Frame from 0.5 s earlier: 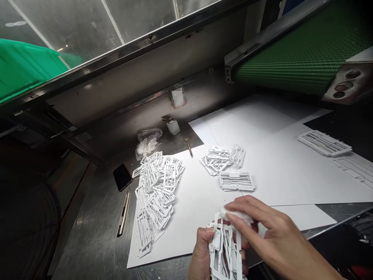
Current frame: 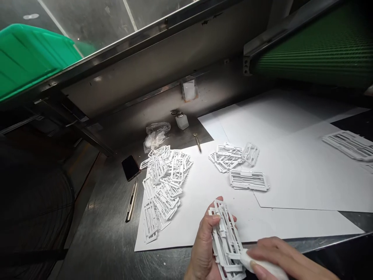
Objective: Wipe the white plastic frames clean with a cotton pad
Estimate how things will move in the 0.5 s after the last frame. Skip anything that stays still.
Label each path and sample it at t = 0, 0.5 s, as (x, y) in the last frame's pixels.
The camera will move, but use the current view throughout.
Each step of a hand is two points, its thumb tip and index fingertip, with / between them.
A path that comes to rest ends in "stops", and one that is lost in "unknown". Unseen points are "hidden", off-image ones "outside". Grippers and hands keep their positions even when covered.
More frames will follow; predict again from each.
white cotton pad: (250, 241) (251, 266)
bunch of white plastic frames: (226, 240) (217, 238)
left hand: (216, 213)/(222, 206) (207, 213)/(214, 200)

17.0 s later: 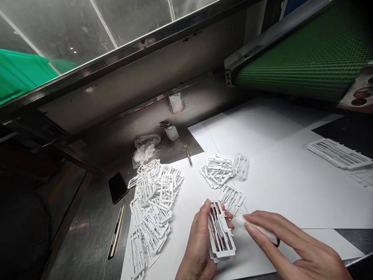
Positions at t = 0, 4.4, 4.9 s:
bunch of white plastic frames: (220, 229) (209, 223) (204, 232)
left hand: (208, 197)/(225, 207) (216, 208)/(201, 205) (206, 211)/(199, 205)

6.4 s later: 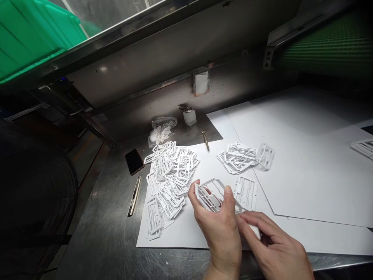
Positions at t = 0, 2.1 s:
white cotton pad: (251, 229) (282, 226)
bunch of white plastic frames: (216, 198) (220, 186)
left hand: (223, 184)/(198, 181) (234, 189)/(229, 183)
right hand: (241, 217)/(236, 222) (272, 216)/(266, 213)

